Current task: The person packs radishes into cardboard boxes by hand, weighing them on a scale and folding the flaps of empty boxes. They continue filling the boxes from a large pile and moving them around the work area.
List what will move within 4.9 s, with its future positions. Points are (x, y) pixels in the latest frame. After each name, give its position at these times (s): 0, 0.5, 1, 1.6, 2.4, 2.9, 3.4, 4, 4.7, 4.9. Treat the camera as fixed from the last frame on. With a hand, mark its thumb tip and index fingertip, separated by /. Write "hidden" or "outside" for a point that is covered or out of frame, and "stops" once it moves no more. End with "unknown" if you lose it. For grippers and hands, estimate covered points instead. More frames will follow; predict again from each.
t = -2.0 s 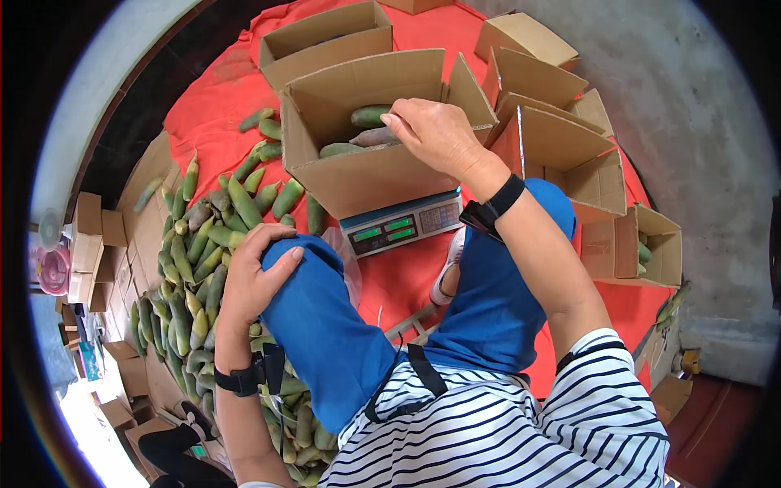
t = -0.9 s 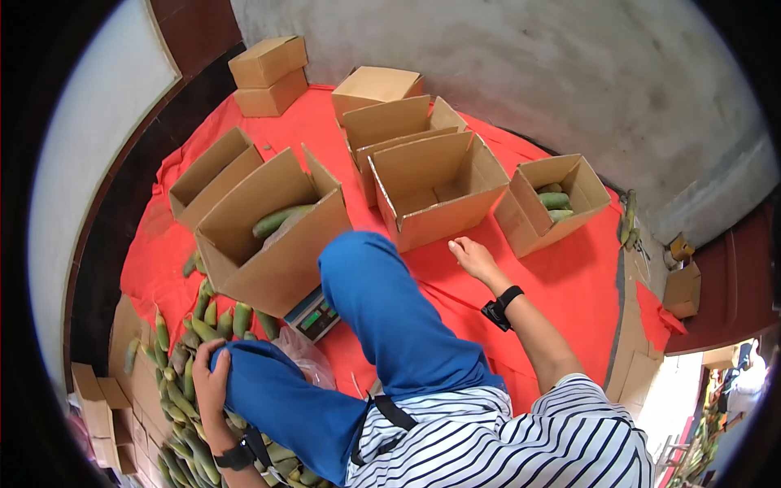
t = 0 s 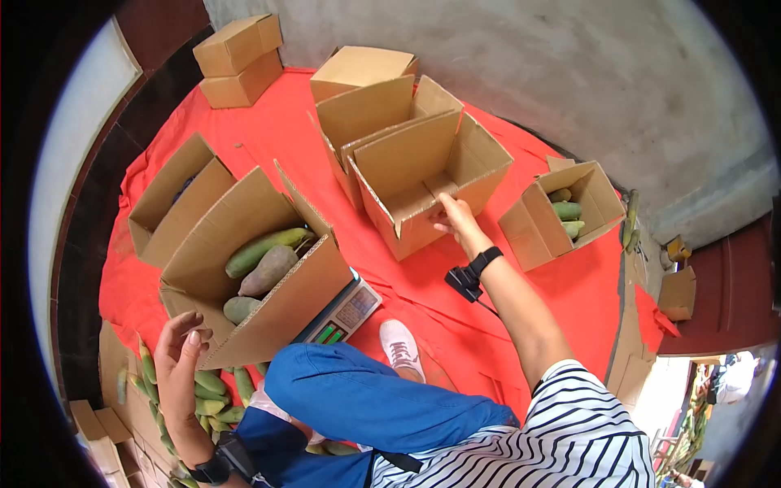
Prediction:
empty cardboard box with taped edge: (430, 181) (416, 156) stops
open cardboard box: hidden hidden hidden hidden (654, 409) (628, 372) (587, 332) (468, 242) (463, 222) (461, 220)
left hand: (192, 332)/(195, 315) (172, 325)/(171, 316) (185, 334)/(179, 341) (192, 336)/(180, 343) (192, 335)/(179, 330) (187, 325)/(178, 317) (195, 335)/(181, 328) (198, 343)/(181, 338) stops
right hand: (438, 194)/(434, 205) (424, 189)/(423, 196) (373, 443)/(359, 436) outside (452, 353)/(447, 337) (612, 374)/(629, 359) (559, 368)/(567, 356) (483, 281)/(485, 280) (489, 256)/(489, 251) (539, 236)/(539, 217)

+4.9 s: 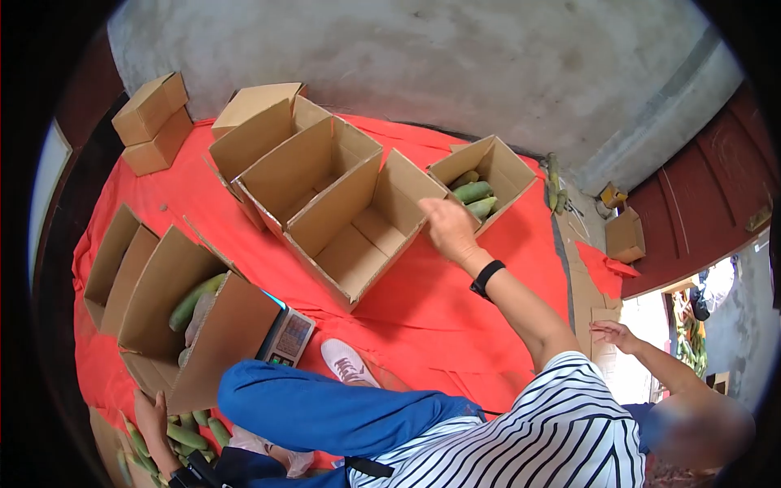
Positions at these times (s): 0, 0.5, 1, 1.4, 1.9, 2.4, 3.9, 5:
cardboard box with green and purplish radishes: (195, 317) (193, 321) (195, 321) (194, 318) (192, 321) (191, 319) (193, 319) (485, 306)
small cardboard box with green radishes: (482, 183) (482, 197) (535, 300) (539, 331) (539, 331) hidden hidden hidden
open cardboard box: (364, 228) (364, 228) (364, 228) (364, 228) (363, 230) (369, 225) (394, 181) (394, 181)
left hand: (158, 393)/(145, 394) (155, 396)/(147, 392) (150, 389)/(144, 394) (153, 385)/(150, 386) (153, 386)/(142, 388) (154, 389)/(141, 392) (153, 385)/(152, 387) (419, 350)/(414, 349)
right hand: (432, 222)/(425, 203) (482, 233)/(490, 230) (577, 351)/(576, 347) (493, 345)/(501, 340) (364, 266)/(376, 276) (384, 245)/(380, 249) (277, 242)/(290, 241) (552, 331)/(553, 337)

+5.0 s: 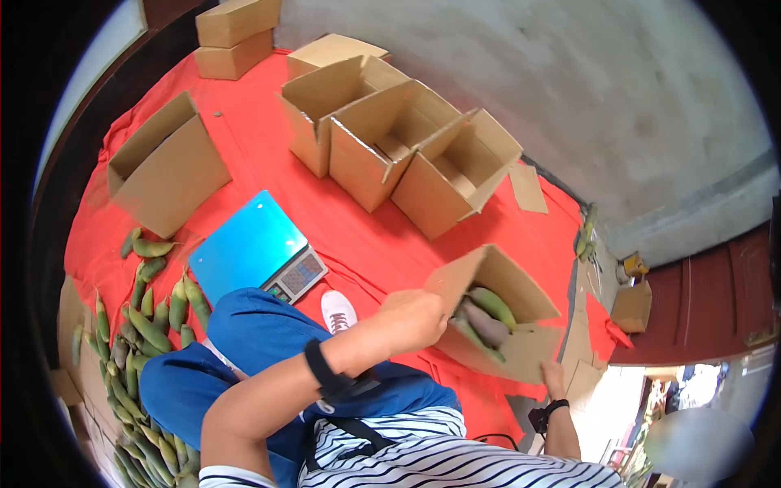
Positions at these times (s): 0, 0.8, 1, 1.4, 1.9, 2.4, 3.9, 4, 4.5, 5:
cardboard box with green and purplish radishes: (491, 315) (521, 329) stops
empty cardboard box with taped edge: (390, 140) (390, 140) (390, 140) (390, 140) (390, 140) (390, 140) (370, 137) stops
open cardboard box: (458, 171) (459, 168) (454, 180) (434, 244) (289, 209) (188, 233) (204, 212) (206, 212) (210, 217) (215, 224)
left hand: (437, 320)/(430, 318) (198, 233)/(199, 243) (197, 238)/(198, 247) (187, 237)/(191, 244) (138, 230)/(146, 236) (154, 248)/(149, 249) (195, 295)/(191, 283) (197, 294)/(192, 283) (200, 289)/(191, 273) (211, 273)/(201, 251)
right hand: (543, 361)/(541, 368) (452, 205)/(461, 198) (437, 216)/(444, 217) (444, 301)/(445, 284) (353, 257)/(353, 239) (214, 267)/(207, 255) (366, 153)/(363, 159) (347, 151)/(344, 159) (348, 208)/(351, 215) (572, 295)/(595, 265)

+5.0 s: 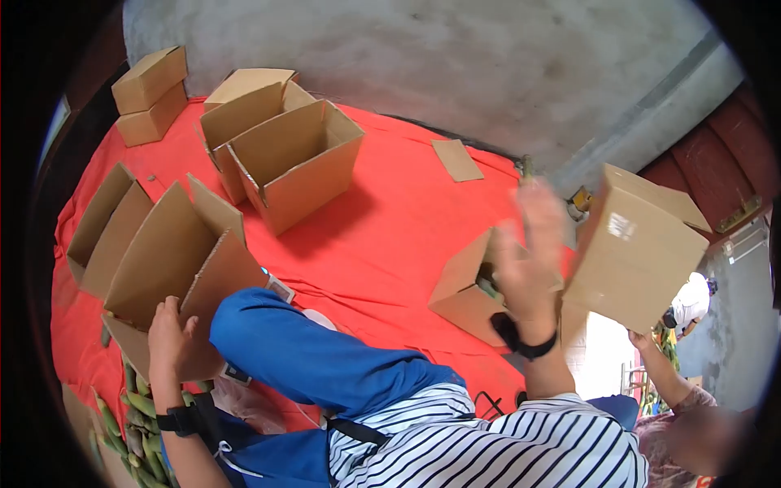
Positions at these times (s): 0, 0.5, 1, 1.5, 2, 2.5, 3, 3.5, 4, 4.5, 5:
open cardboard box: (181, 274) (181, 279) (177, 281) (175, 280) (176, 272) (175, 271) (173, 275) (160, 300) (154, 327) (151, 331) (148, 300)
empty cardboard box: (637, 250) (594, 244) (547, 212) (440, 146) (406, 139) (375, 144) (367, 140) (341, 154) stops
left hand: (190, 322)/(175, 304) (185, 331)/(172, 317) (191, 333)/(176, 320) (187, 338)/(172, 324) (186, 343)/(173, 326) (183, 341)/(171, 323) (186, 340)/(174, 329) (190, 331)/(174, 319) (186, 329)/(171, 308) (197, 334)/(184, 316) (186, 344)/(176, 332)
right hand: (510, 225)/(518, 192) (636, 233)/(667, 244) (600, 236)/(599, 228) (463, 171)/(466, 157) (406, 128)/(413, 115) (386, 168)/(391, 162) (376, 161)/(380, 152) (310, 248)/(308, 244) (183, 350)/(165, 334) (149, 320)/(142, 310) (155, 317)/(150, 310)

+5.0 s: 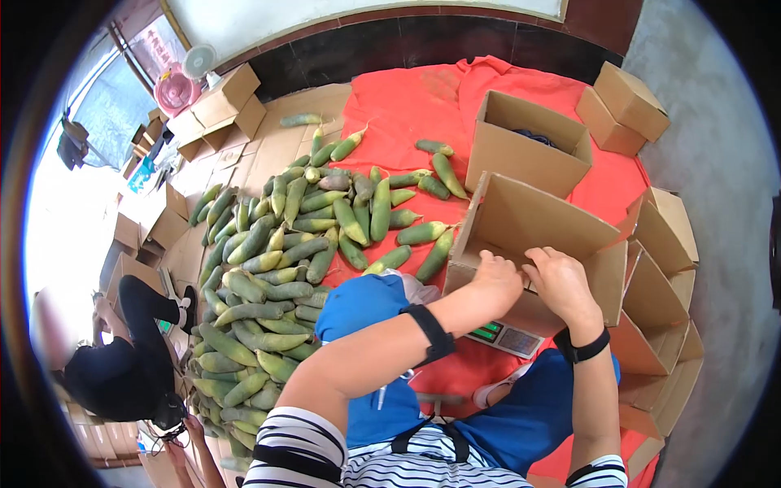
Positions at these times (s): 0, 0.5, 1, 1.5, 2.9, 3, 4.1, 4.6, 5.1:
open cardboard box: (537, 250) (539, 273) (531, 267) (502, 256) (538, 261) (541, 259) (501, 261) (491, 259) (510, 257)
large green radish: (278, 367) (278, 367) (278, 367) (278, 367) (323, 276) (399, 227) hidden hidden hidden
thick green radish: (339, 376) (339, 376) (339, 376) (339, 376) (339, 376) (339, 376) (339, 376) (345, 384) (327, 345)
left hand: (502, 296)/(508, 280) (435, 275)/(438, 234) (338, 399)/(328, 384) (303, 364)/(294, 351) (325, 283)/(300, 261) (398, 236)/(381, 210) (316, 361)/(310, 364) (354, 377)/(328, 375) (332, 346)/(316, 335)
right hand: (530, 268)/(533, 259) (523, 279)/(535, 280) (520, 285)/(526, 276) (497, 295)/(498, 273) (494, 294)/(501, 288) (493, 295)/(500, 286) stops

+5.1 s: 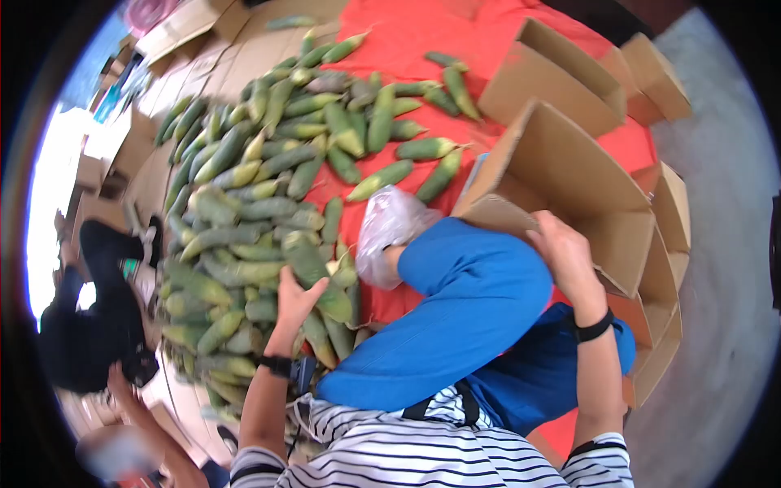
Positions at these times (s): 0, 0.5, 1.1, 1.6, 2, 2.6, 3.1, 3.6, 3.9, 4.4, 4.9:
open cardboard box: (559, 198) (607, 220) (551, 198) (541, 194) (583, 200) (614, 224) (587, 210) (582, 205) (579, 202) stops
thick green radish: (317, 278) (638, 179) (569, 225) hidden hidden hidden hidden hidden hidden hidden hidden
long tapered green radish: (240, 271) (240, 271) (240, 271) (255, 271) (262, 271) (577, 145) (515, 197) stops
left hand: (324, 279)/(302, 265) (611, 210)/(623, 139) (360, 217)/(350, 178) (249, 276)/(247, 263) (265, 287)/(252, 260) (635, 214)/(649, 155) (508, 344)/(531, 270) (507, 344)/(526, 265) stops

